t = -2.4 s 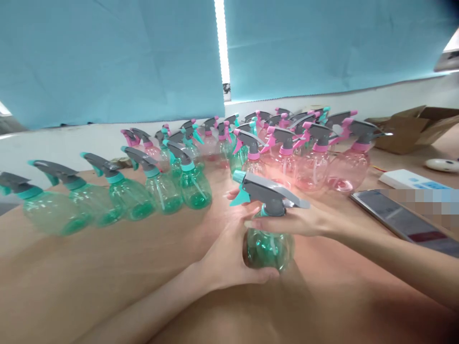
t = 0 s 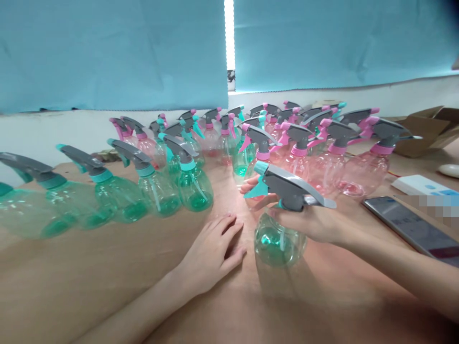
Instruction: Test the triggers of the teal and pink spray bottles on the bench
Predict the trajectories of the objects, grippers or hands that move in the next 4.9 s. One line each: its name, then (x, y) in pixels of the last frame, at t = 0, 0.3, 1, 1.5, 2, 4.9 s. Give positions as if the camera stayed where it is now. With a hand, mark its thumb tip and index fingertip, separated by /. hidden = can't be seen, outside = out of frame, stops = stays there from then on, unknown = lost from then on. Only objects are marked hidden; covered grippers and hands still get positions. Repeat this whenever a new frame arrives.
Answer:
right hand: (270, 212)/(242, 191) (264, 211)/(241, 190) (268, 210)/(255, 207) (271, 212)/(262, 210) (273, 213)/(262, 206) unknown

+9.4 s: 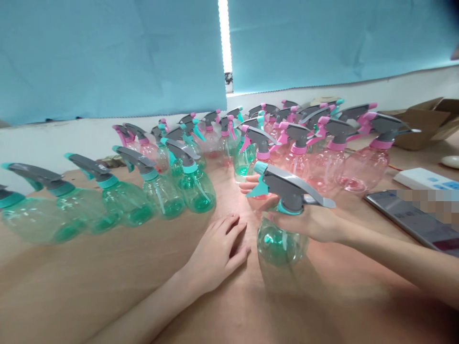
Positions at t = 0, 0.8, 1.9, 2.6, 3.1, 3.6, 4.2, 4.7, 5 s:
teal spray bottle with gray head: (285, 226) (285, 226) (287, 228) (285, 226) (280, 223) (276, 219) (233, 188) (228, 180) (228, 179)
left hand: (247, 247)/(248, 224) (247, 247)/(248, 224) (248, 247)/(249, 225) (247, 246)/(248, 224) (246, 244)/(247, 224) (225, 253)/(227, 234) (212, 257)/(219, 241) (205, 255)/(227, 252) (205, 254)/(227, 253)
right hand: (264, 212)/(261, 211) (266, 212)/(262, 211) (269, 216)/(257, 220) (268, 214)/(263, 219) (259, 206)/(255, 200) (268, 240)/(280, 206) (226, 199)/(239, 180) (218, 190)/(234, 172) (218, 187)/(234, 165)

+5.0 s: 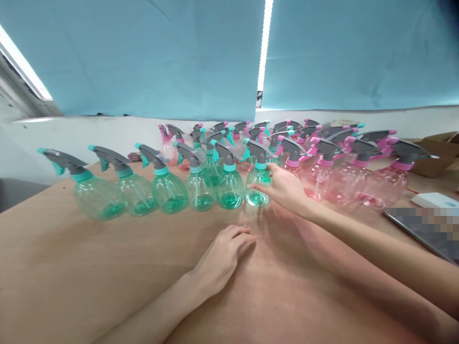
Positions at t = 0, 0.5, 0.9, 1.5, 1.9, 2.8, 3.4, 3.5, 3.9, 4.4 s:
pink spray bottle with gray head: (289, 172) (289, 172) (289, 172) (286, 174) (290, 178) (320, 229) (321, 230) (326, 222) (325, 215) (324, 217)
left hand: (239, 241)/(258, 243) (243, 240)/(258, 242) (257, 241)/(268, 244) (279, 231)/(287, 234) (286, 227)/(290, 222) (335, 271)/(309, 208) (332, 275)/(312, 223) (313, 266)/(299, 221) (282, 246)/(282, 222) (281, 244)/(279, 224)
right hand: (251, 184)/(264, 168) (291, 185)/(295, 176) (298, 178)/(302, 168) (281, 175)/(288, 162) (286, 179)/(292, 170) (322, 224)/(305, 189) (313, 204)/(302, 195) (313, 201)/(301, 191) (317, 199)/(307, 189) (318, 202)/(331, 200)

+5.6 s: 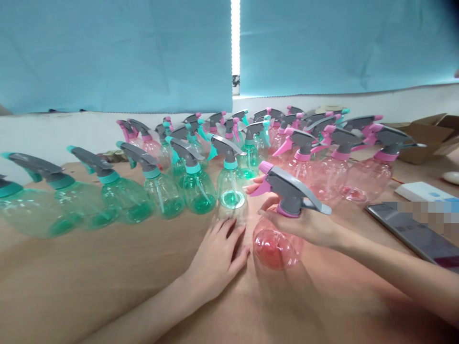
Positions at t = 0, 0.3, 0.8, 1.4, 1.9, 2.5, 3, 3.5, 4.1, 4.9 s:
right hand: (264, 210)/(249, 195) (263, 212)/(256, 203) (266, 213)/(259, 205) (274, 217)/(270, 216) (278, 218)/(279, 215) (278, 217)/(301, 215) (270, 212)/(258, 207) (264, 211)/(253, 207) (263, 211)/(255, 209) (269, 213)/(246, 190)

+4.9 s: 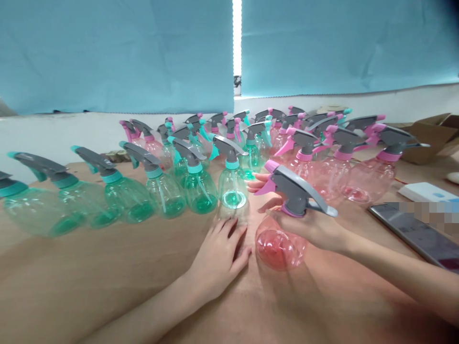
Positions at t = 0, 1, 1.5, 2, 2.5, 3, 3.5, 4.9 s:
pink spray bottle with gray head: (285, 227) (293, 236) (288, 231) (288, 231) (288, 232) (288, 232) (291, 233) (287, 231)
right hand: (271, 213)/(248, 190) (281, 224)/(277, 221) (271, 219)/(247, 185) (271, 219)/(247, 186) (269, 219)/(249, 188) (271, 220)/(249, 191) (283, 223)/(271, 211) (271, 215)/(246, 190)

